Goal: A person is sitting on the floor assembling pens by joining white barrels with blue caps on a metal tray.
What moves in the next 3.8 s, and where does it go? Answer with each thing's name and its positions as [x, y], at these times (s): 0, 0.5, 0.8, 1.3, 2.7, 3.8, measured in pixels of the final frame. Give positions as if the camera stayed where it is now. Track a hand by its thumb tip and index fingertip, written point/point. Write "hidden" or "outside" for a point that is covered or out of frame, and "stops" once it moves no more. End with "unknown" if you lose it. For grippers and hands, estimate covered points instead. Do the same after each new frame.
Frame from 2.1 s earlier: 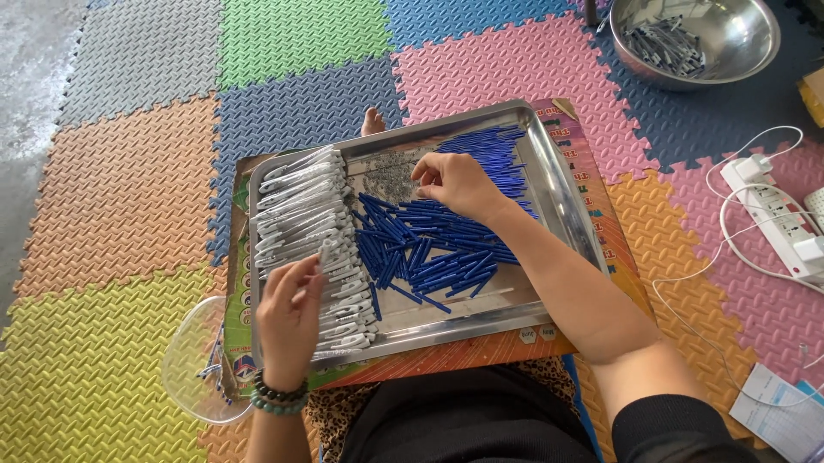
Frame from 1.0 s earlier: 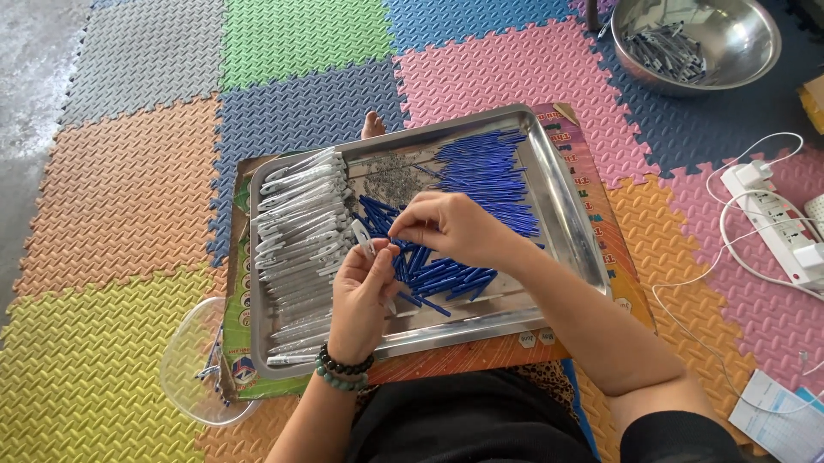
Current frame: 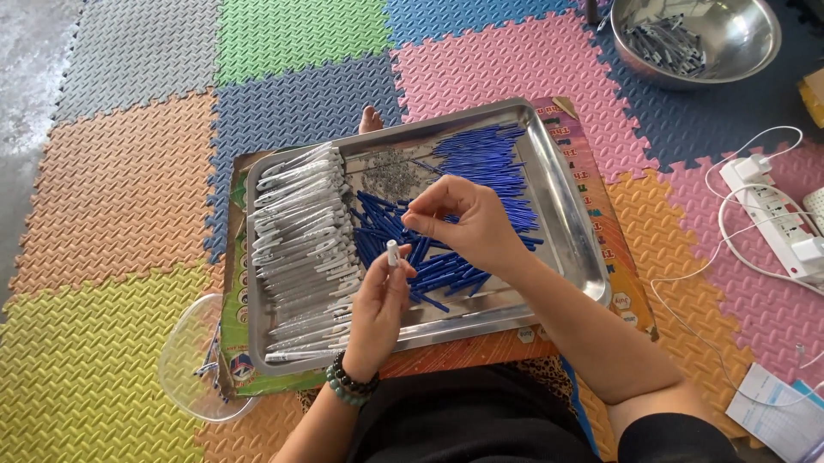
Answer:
white pen barrel: [393, 262] [409, 274] [415, 276] [428, 277] [402, 282] [407, 284]
thin blue ink refill: hidden hidden hidden hidden [479, 208] [411, 260]
left hand: [397, 268]/[408, 250] [411, 282]/[413, 255] [417, 283]/[417, 254] [431, 287]/[432, 255] [404, 292]/[404, 264] [410, 296]/[413, 270]
right hand: [412, 226]/[412, 212] [413, 251]/[410, 245] [420, 254]/[420, 249] [438, 253]/[434, 249] [503, 205]/[502, 198] [412, 258]/[408, 250]

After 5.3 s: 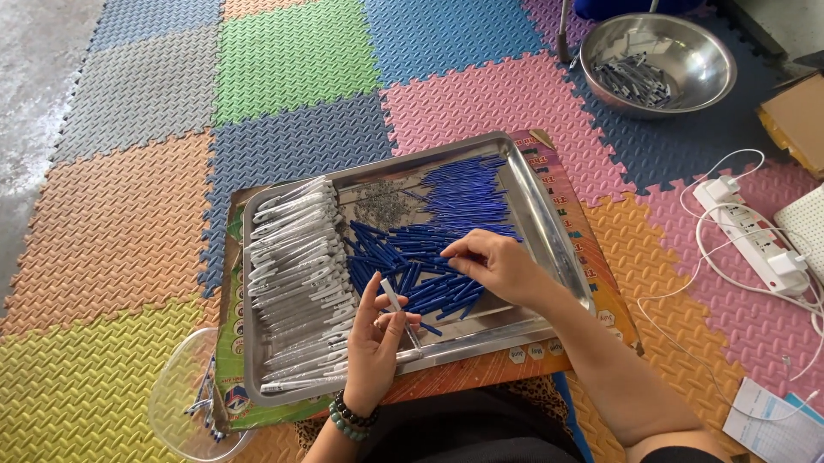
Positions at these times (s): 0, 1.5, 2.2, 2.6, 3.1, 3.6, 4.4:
white pen barrel: [399, 313] [407, 309] [404, 306] [408, 294] [411, 299] hidden hidden
left hand: [402, 316]/[378, 275] [409, 314]/[414, 289] [404, 312]/[410, 291] [409, 314]/[417, 293] [410, 316]/[417, 297] [254, 323]/[227, 292] [278, 310]/[275, 288]
right hand: [455, 267]/[446, 257] [401, 262]/[389, 250] [402, 268]/[393, 266] [411, 259]/[404, 255] [414, 262]/[418, 266] [429, 233]/[423, 223] [414, 228]/[411, 223]

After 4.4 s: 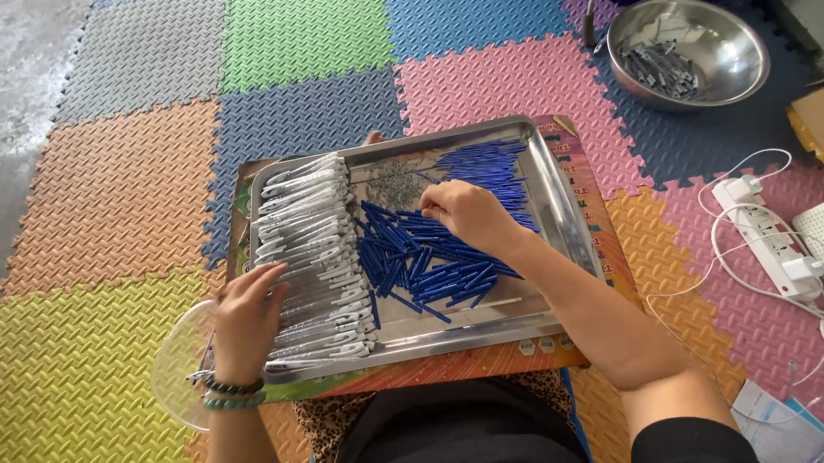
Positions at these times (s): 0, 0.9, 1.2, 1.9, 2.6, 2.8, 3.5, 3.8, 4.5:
white pen barrel: hidden [396, 280] [425, 288] [424, 296] [407, 280] [406, 281] [427, 291] [429, 292] [421, 288]
thin blue ink refill: hidden hidden hidden hidden hidden hidden [462, 231] [464, 231] [433, 258]
left hand: [286, 290]/[284, 268] [405, 301]/[405, 280] [435, 307]/[433, 290] [435, 309]/[434, 294] [412, 295]/[419, 279] [411, 297]/[415, 280] [429, 305]/[431, 287] stops
right hand: [428, 213]/[426, 208] [448, 234]/[448, 220] [433, 259]/[433, 250] [431, 275]/[427, 269] [482, 216]/[486, 213] [485, 210]/[481, 204] [492, 196]/[498, 193] [492, 195]/[499, 193] [454, 262]/[443, 247]

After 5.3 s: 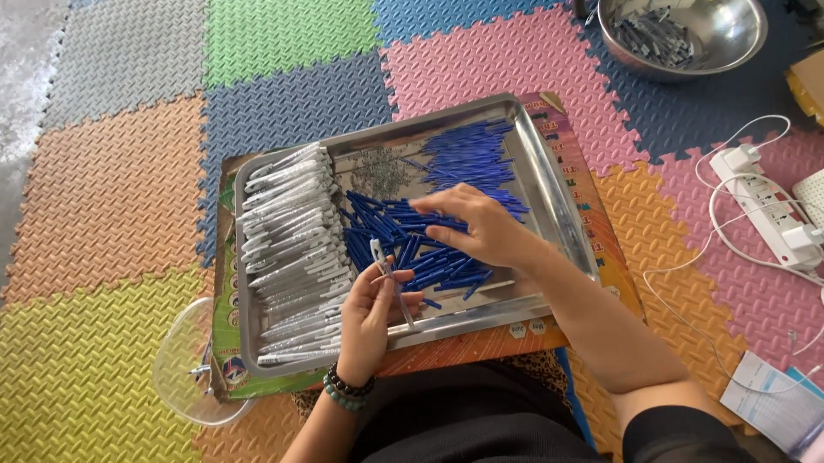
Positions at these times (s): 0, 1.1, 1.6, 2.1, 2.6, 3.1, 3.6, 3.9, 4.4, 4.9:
white pen barrel: [391, 280] [405, 275] [409, 276] [415, 277] [410, 273] [409, 271] [402, 271] [207, 289] [192, 357] hidden
blue pen cap: hidden [427, 233] [425, 243] [423, 239] [417, 240] [414, 243] [409, 242] hidden hidden hidden
left hand: [384, 281]/[391, 258] [403, 292]/[403, 266] [410, 295]/[408, 270] [416, 297]/[415, 271] [407, 293]/[409, 265] [405, 292]/[408, 267] [400, 291]/[404, 266] [216, 306]/[197, 281] [171, 351]/[135, 352] [287, 289]/[291, 270]
right hand: [427, 231]/[414, 208] [445, 234]/[435, 226] [444, 242]/[436, 239] [424, 236]/[423, 220] [420, 234]/[419, 227] [417, 241]/[417, 240] [415, 233]/[410, 229] [441, 206]/[439, 201] [385, 211]/[391, 207] [395, 217]/[400, 213]

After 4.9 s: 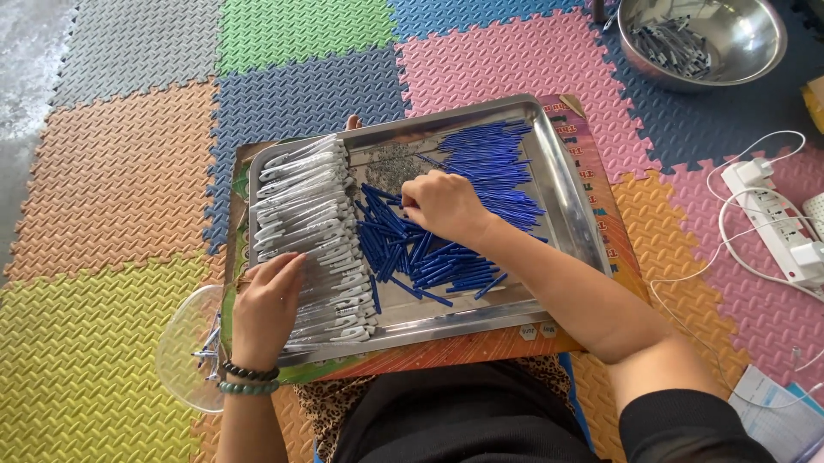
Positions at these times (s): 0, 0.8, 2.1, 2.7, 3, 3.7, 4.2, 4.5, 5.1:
white pen barrel: hidden [431, 270] [415, 268] [414, 258] [415, 258] [423, 264] [411, 262] [421, 258] [427, 264]
thin blue ink refill: hidden hidden hidden [453, 211] [456, 211] [433, 235] hidden hidden hidden
left hand: [299, 276]/[305, 257] [431, 285]/[434, 268] [421, 289]/[410, 257] [412, 285]/[413, 254] [414, 286]/[417, 256] [422, 289]/[425, 256] [409, 279]/[408, 248] [414, 282]/[417, 251] [423, 288]/[426, 252]
right hand: [410, 211]/[415, 208] [433, 226]/[430, 215] [510, 188]/[509, 188] [480, 194]/[482, 187] [483, 193]/[484, 188] [442, 236]/[436, 226] [445, 234]/[442, 233] [448, 224]/[441, 222] [446, 220]/[446, 199]

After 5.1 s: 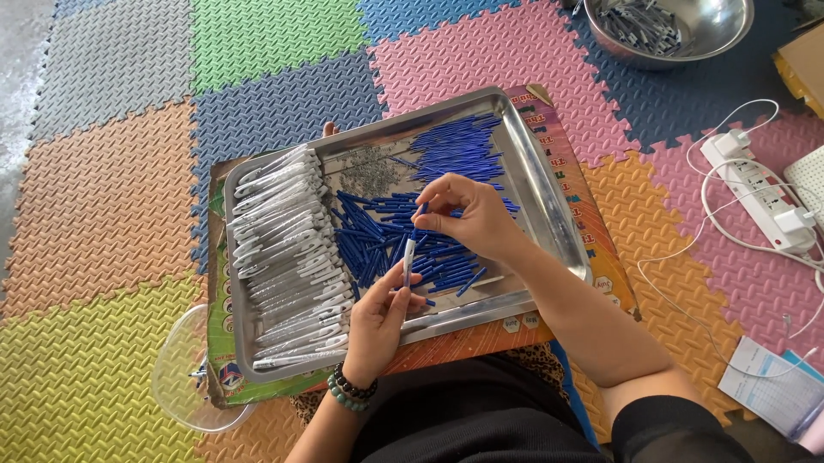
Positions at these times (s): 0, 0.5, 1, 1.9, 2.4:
white pen barrel: [407, 269] [408, 272] [406, 271] [142, 324] hidden
blue pen cap: [417, 221] [410, 227] [407, 234] [100, 292] hidden
left hand: [405, 293]/[406, 257] [406, 292]/[405, 257] [404, 292]/[402, 256] [155, 332]/[132, 310] [181, 308]/[154, 289]
right hand: [420, 224]/[417, 203] [413, 225]/[407, 216] [410, 232]/[405, 232] [435, 201]/[435, 196] [417, 179]/[428, 173]

